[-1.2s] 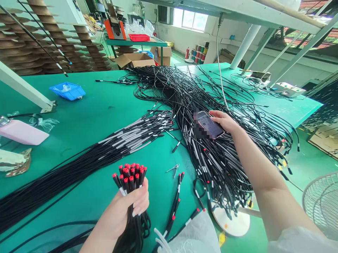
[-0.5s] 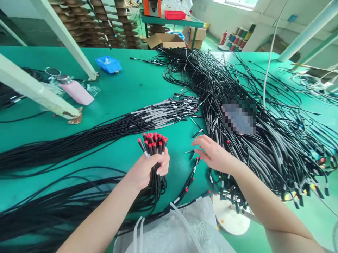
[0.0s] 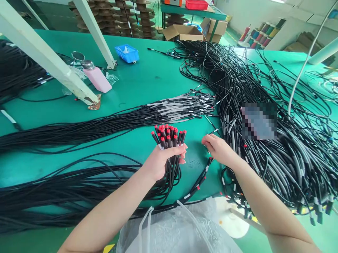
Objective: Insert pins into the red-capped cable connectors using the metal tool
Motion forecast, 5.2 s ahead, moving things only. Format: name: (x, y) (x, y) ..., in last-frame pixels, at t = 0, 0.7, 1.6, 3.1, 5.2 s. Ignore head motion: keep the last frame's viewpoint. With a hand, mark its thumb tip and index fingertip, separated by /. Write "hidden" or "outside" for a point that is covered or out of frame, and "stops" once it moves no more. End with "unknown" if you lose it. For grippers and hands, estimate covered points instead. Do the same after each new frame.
bundle of red-capped black cables: (169, 144) (169, 144) (169, 144) (169, 141) (175, 139)
smartphone in pink case: (259, 122) (259, 122) (259, 122) (259, 122) (254, 137)
small metal clipper tool: (205, 147) (204, 144) (195, 147) (255, 136) (275, 154)
left hand: (189, 146)/(186, 148) (190, 150)/(184, 150) (190, 149)/(185, 147) (188, 145)/(185, 144) (191, 139)/(186, 141)
right hand: (206, 143)/(202, 146) (205, 148)/(212, 133) (192, 152)/(200, 144) (257, 134)/(244, 140) (242, 151)/(264, 158)

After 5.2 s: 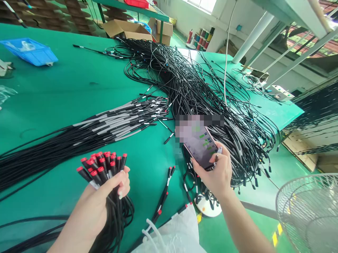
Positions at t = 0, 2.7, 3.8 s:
smartphone in pink case: (199, 142) (212, 133) (211, 173)
small metal clipper tool: (218, 154) (230, 137) (220, 185)
left hand: (131, 169)/(127, 171) (131, 171)/(124, 176) (135, 176)/(128, 174)
right hand: (194, 157)/(210, 162) (216, 144)/(226, 138) (217, 194)/(224, 188)

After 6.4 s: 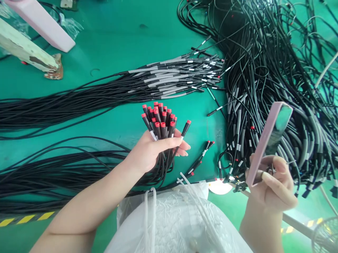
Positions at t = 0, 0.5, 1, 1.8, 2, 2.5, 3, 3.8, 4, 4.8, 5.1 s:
bundle of red-capped black cables: (162, 129) (163, 130) (164, 127) (165, 129) (165, 129) (159, 127) (156, 127) (156, 128) (155, 128) (155, 126) (157, 125)
smartphone in pink case: (270, 143) (298, 113) (286, 89) (279, 92) (279, 95) stops
small metal clipper tool: hidden hidden hidden hidden (306, 103) (217, 114) (190, 128) (184, 133) (185, 133) (186, 132) (186, 126)
left hand: (184, 139)/(181, 136) (186, 138)/(181, 136) (188, 135)/(181, 133) (190, 137)/(182, 133) (190, 138)/(183, 135) (183, 134)/(178, 130) (180, 134)/(176, 132) (180, 138)/(174, 131) (180, 135)/(175, 132) (180, 132)/(176, 133) (178, 132)/(175, 130)
right hand: (260, 171)/(275, 172) (287, 133)/(315, 134) (290, 97)/(306, 100) (283, 89)/(288, 93) (324, 82)/(308, 91) (220, 109)/(213, 102) (187, 136)/(199, 122) (182, 140)/(189, 130) (185, 138)/(187, 131) (186, 141)/(195, 129) (187, 133)/(190, 123)

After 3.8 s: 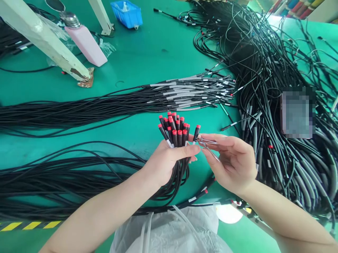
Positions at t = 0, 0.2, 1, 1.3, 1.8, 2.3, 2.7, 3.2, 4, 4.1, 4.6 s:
bundle of red-capped black cables: (177, 136) (177, 136) (178, 134) (178, 134) (185, 144) (174, 146) (165, 145) (165, 143) stops
small metal clipper tool: (207, 144) (207, 144) (211, 143) (209, 137) (222, 135) (214, 146) (217, 150) (205, 154) (210, 151) (209, 151) (204, 153)
left hand: (203, 149)/(195, 141) (203, 145)/(197, 142) (203, 143)/(198, 143) (201, 142)/(195, 140) (214, 157)/(207, 150) (207, 161)/(199, 155) (197, 157)/(189, 149) (194, 153)/(191, 150) (195, 150)/(192, 148) (194, 150)/(192, 149) (196, 152)/(193, 150)
right hand: (203, 151)/(216, 141) (205, 149)/(212, 142) (207, 152)/(226, 140) (209, 144)/(215, 134) (211, 138)/(210, 148) (211, 136)/(199, 144) (213, 159)/(236, 146) (199, 164)/(222, 154) (204, 160)/(226, 149) (203, 160)/(224, 147) (200, 160)/(216, 152)

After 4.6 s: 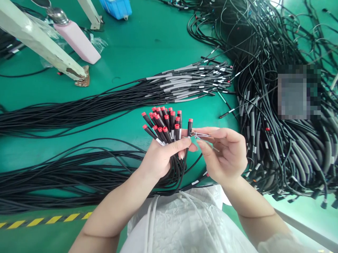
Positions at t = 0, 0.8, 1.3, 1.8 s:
bundle of red-capped black cables: (166, 131) (171, 137) stops
small metal clipper tool: (201, 137) (214, 125) (212, 132) (208, 149)
left hand: (194, 137)/(192, 137) (201, 146)/(200, 147) (203, 153)/(195, 144) (198, 150)/(193, 145)
right hand: (198, 145)/(212, 135) (206, 128)/(198, 133) (215, 131)/(205, 121) (205, 158)/(222, 148)

